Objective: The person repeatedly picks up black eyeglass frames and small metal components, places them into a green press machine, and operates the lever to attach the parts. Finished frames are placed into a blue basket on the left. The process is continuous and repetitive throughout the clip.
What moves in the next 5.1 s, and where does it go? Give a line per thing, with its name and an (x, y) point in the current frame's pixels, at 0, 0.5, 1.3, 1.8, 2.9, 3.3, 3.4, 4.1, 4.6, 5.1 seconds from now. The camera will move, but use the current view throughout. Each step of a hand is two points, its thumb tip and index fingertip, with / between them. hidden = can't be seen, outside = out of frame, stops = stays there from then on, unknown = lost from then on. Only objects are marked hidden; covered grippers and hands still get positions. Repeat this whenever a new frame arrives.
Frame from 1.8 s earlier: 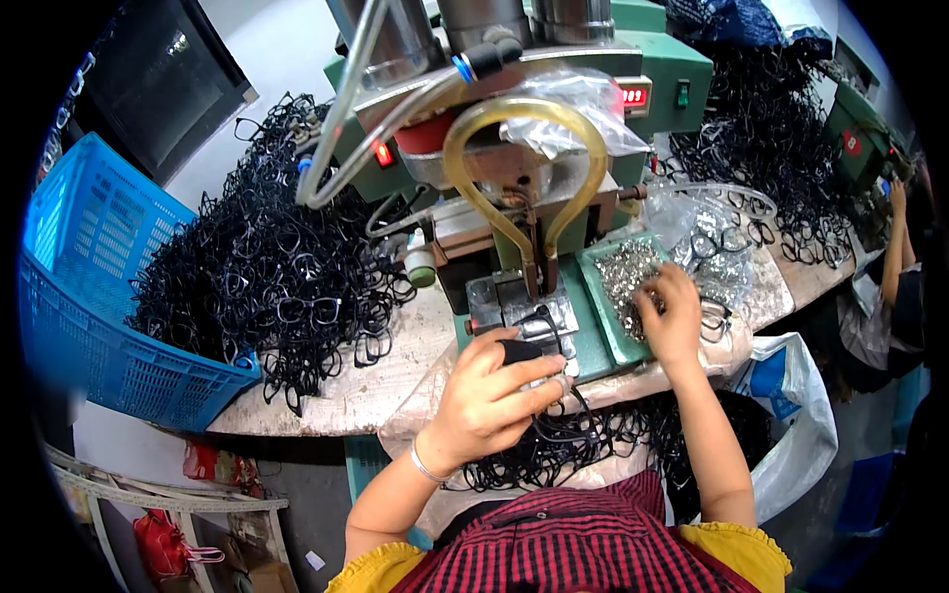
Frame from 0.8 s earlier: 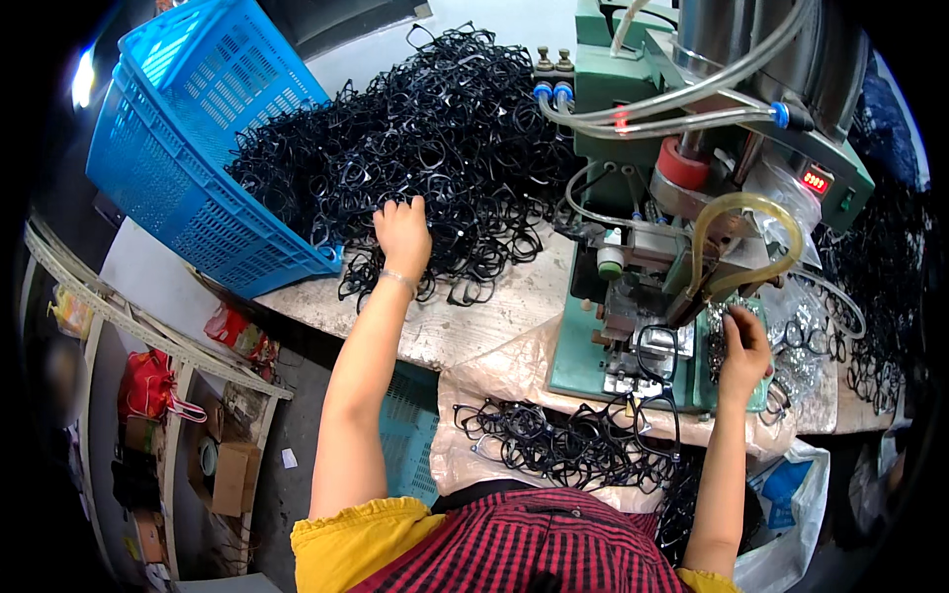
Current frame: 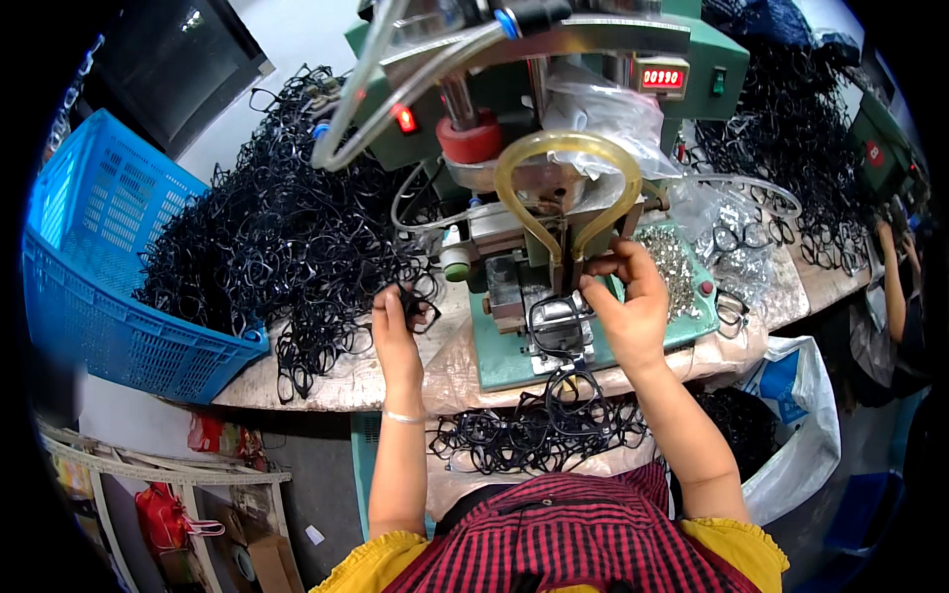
black eyeglass frame: (412, 308) (409, 287) (563, 369) (566, 365) (566, 365) hidden hidden hidden hidden hidden
black eyeglass frame: hidden hidden hidden (424, 241) (438, 287) (565, 401) (564, 365) stops
black eyeglass frame: hidden hidden hidden hidden hidden hidden hidden hidden (414, 250) (423, 288)
left hand: (395, 291)/(399, 283) (446, 296)/(446, 287) (542, 400)/(549, 387) (415, 232)/(419, 226) (405, 268)/(421, 266) (562, 357)/(579, 382) (579, 345)/(592, 370) (478, 397)/(486, 395) (415, 265)/(414, 260) (415, 279)/(423, 283)
right hand: (584, 280)/(601, 245) (571, 301)/(587, 243) (638, 265)/(638, 256) (645, 261)/(645, 251) (571, 287)/(592, 246) (652, 294)/(659, 276) (662, 289)/(668, 279) (665, 266)/(661, 255) (648, 277)/(649, 266) (604, 287)/(615, 257)

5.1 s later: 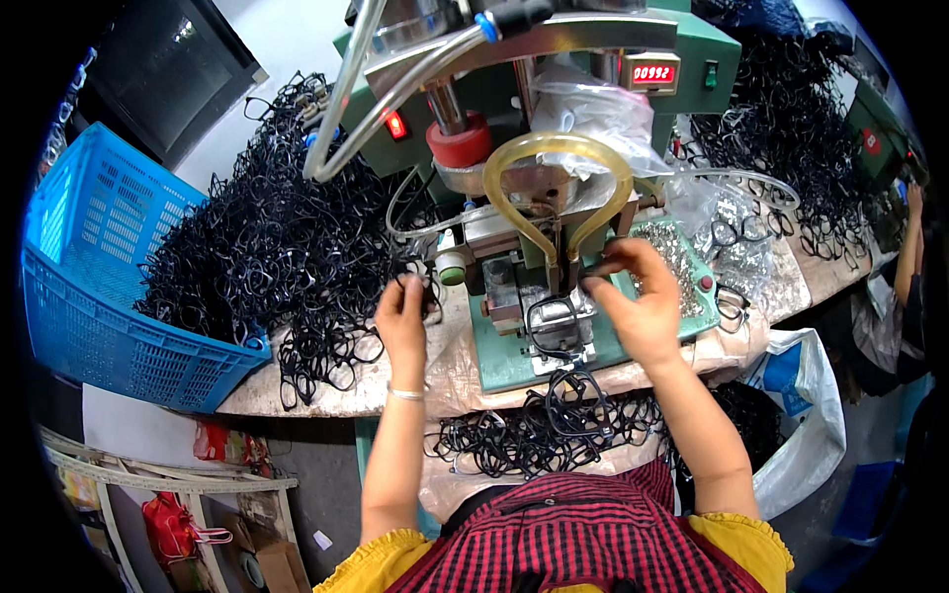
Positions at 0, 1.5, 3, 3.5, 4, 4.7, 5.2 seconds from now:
black eyeglass frame: (420, 294) (559, 371) (559, 371) hidden hidden hidden hidden
black eyeglass frame: hidden hidden (401, 326) (566, 370) stops
black eyeglass frame: hidden hidden hidden hidden hidden (426, 319) (410, 335)
left hand: (412, 284)/(420, 288) (495, 416)/(480, 388) (397, 339)/(397, 324) (564, 380)/(573, 372) (394, 404)/(378, 387) (414, 297)/(409, 300) (396, 316)/(401, 310)
right hand: (599, 286)/(609, 256) (671, 281)/(674, 277) (568, 289)/(584, 244) (655, 289)/(660, 275) (704, 276)/(701, 266) (663, 275)/(665, 271) (639, 259)/(638, 246)

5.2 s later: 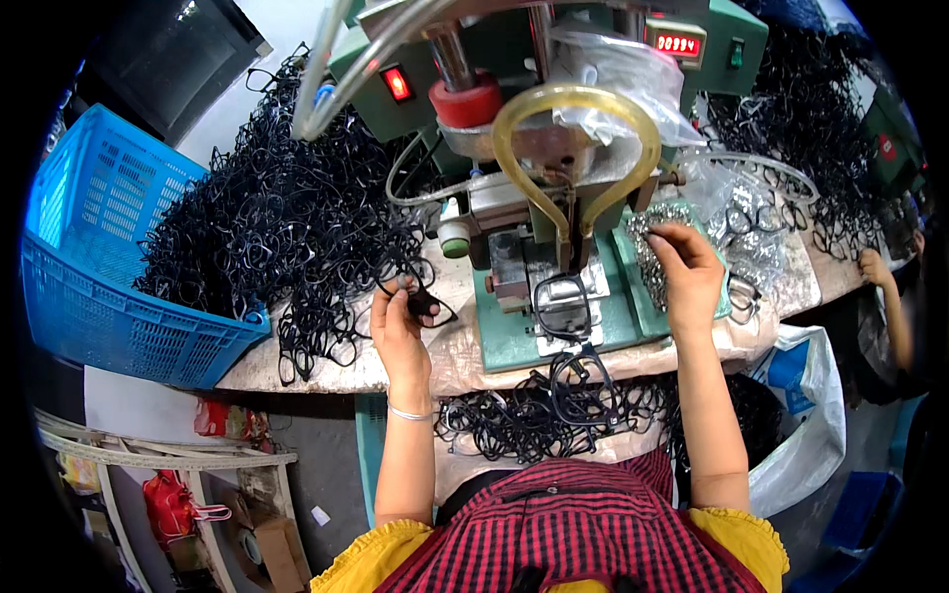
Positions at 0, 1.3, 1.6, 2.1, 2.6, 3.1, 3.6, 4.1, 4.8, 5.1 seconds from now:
black eyeglass frame: (412, 308) (579, 350) (573, 350) (573, 350) (573, 350) (573, 350) hidden hidden hidden hidden
black eyeglass frame: hidden hidden hidden (350, 329) (364, 305) (400, 296) (572, 347) (570, 356) stops
black eyeglass frame: hidden hidden hidden hidden hidden hidden (852, 400) (852, 400) (872, 435) (670, 488)
left hand: (398, 288)/(404, 282) (570, 365)/(584, 354) (503, 362)/(509, 343) (339, 329)/(339, 325) (366, 315)/(358, 305) (374, 276)/(394, 276) (583, 325)/(597, 347) (537, 422)/(575, 476) (832, 453)/(833, 434) (628, 484)/(635, 479)
right hand: (655, 241)/(653, 227) (686, 259)/(687, 239) (658, 255)/(663, 246) (667, 241)/(667, 230) (700, 296)/(701, 287) (585, 266)/(605, 218) (655, 262)/(659, 241) (666, 259)/(667, 254) (650, 246)/(651, 232) (679, 287)/(679, 275)

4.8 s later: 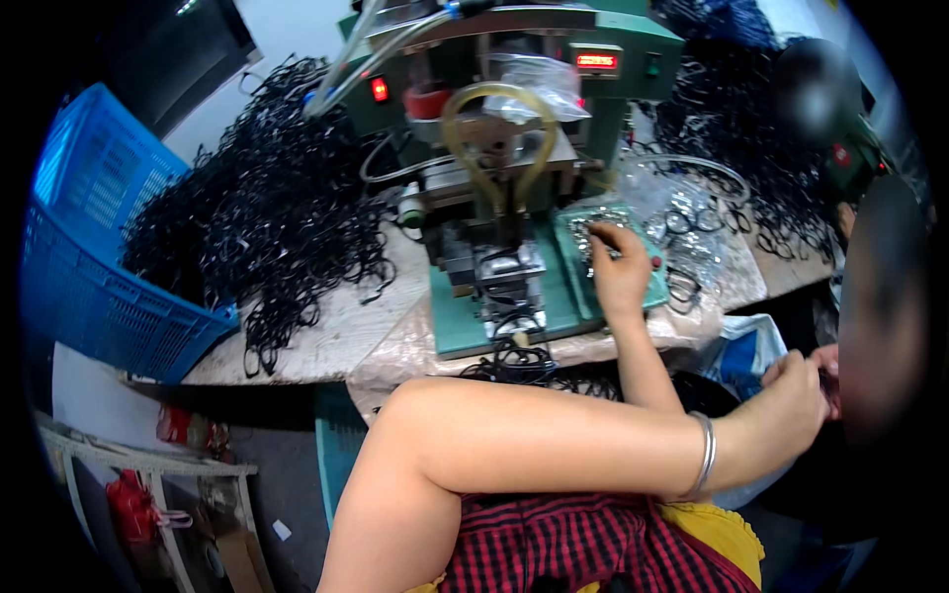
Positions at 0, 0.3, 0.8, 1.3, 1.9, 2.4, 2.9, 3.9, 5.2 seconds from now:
black eyeglass frame: (820, 382) (603, 392) (367, 258) (513, 312) (517, 311) (517, 311) (517, 311) hidden hidden
black eyeglass frame: hidden hidden hidden hidden hidden hidden hidden (410, 261) (459, 310)
left hand: (782, 409)/(779, 392) (568, 406)/(573, 398) (370, 273)/(363, 258) (493, 322)/(504, 311) (479, 321)/(484, 301) (381, 272)/(393, 262) (424, 357)/(442, 321) (396, 264)/(399, 254) (496, 296)/(492, 292)
right hand: (591, 240)/(592, 229) (618, 276)/(617, 266) (534, 246)/(552, 211) (564, 260)/(565, 232) (617, 260)/(621, 255) (608, 257)/(611, 252) (602, 256)/(602, 248) (615, 279)/(616, 271) (568, 288)/(575, 247)

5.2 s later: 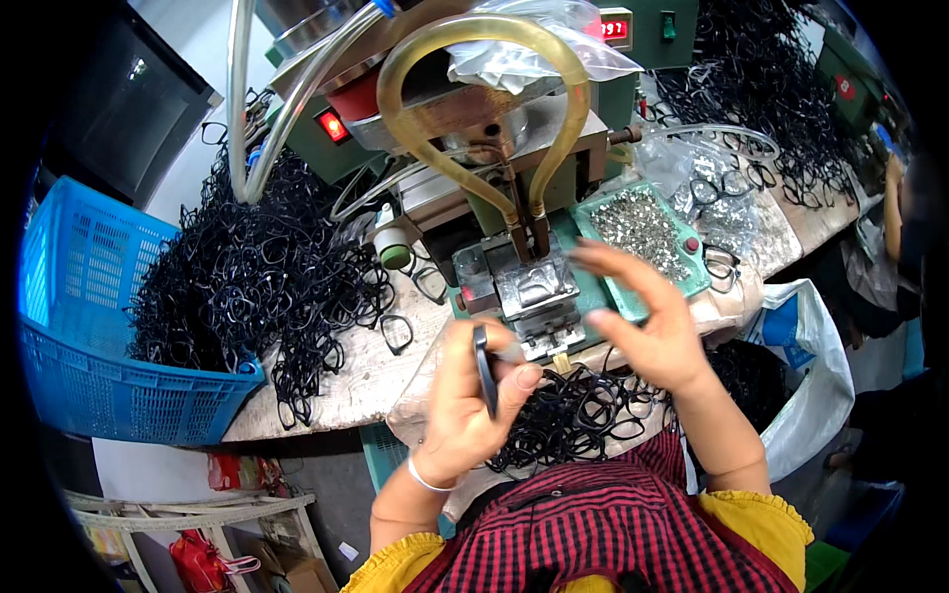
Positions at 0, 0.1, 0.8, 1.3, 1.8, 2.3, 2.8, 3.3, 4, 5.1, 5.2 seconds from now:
black eyeglass frame: (485, 371) (531, 364) (567, 335) (554, 348) (554, 348) (554, 348) hidden hidden hidden hidden hidden
black eyeglass frame: hidden hidden hidden hidden (344, 346) (391, 330) (486, 401) (555, 352) (548, 362) stops
black eyeglass frame: hidden hidden hidden hidden hidden hidden hidden hidden hidden (370, 280) (354, 295)
left hand: (525, 364)/(518, 349) (540, 354)/(562, 374) (542, 314)/(581, 342) (407, 287)/(407, 276) (325, 327)/(341, 337) (359, 323)/(363, 313) (491, 367)/(491, 363) (549, 370)/(559, 360) (335, 300)/(331, 292) (344, 271)/(354, 258) (333, 296)/(348, 277)
right hand: (603, 307)/(604, 256) (660, 298)/(668, 270) (622, 236)/(616, 226) (619, 230)/(614, 218) (698, 303)/(697, 294) (557, 260)/(569, 221) (608, 272)/(607, 238) (658, 221)/(662, 215) (638, 220)/(634, 208) (542, 268)/(555, 220) (538, 271)/(551, 219)

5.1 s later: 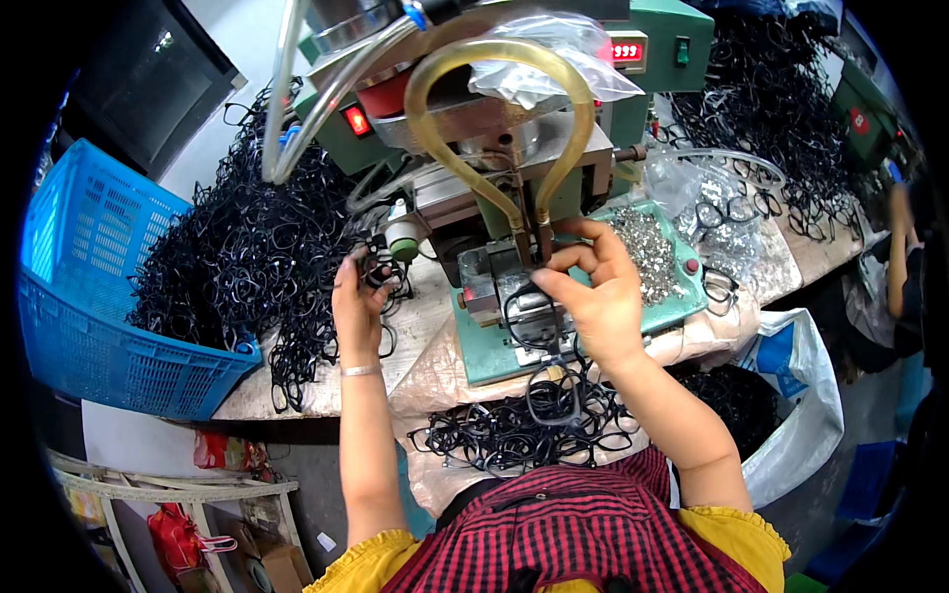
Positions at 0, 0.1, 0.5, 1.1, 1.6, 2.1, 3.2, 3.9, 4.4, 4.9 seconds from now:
black eyeglass frame: (377, 273) (360, 284) (547, 346) (542, 356) (542, 356) hidden hidden hidden hidden hidden
left hand: (352, 262)/(362, 249) (340, 283)/(356, 267) (550, 372)/(570, 354) (391, 379)/(380, 363) (367, 318)/(369, 316) (378, 288)/(374, 289) (547, 376)/(555, 362) (386, 262)/(383, 254) (338, 310)/(330, 295) (351, 300)/(363, 288)
right hand: (545, 274)/(561, 230) (541, 277)/(557, 229) (645, 266)/(648, 251) (664, 255)/(665, 248) (614, 261)/(615, 251) (561, 266)/(569, 238) (631, 275)/(631, 265) (602, 252)/(603, 241) (673, 313)/(674, 302) (553, 274)/(565, 233)

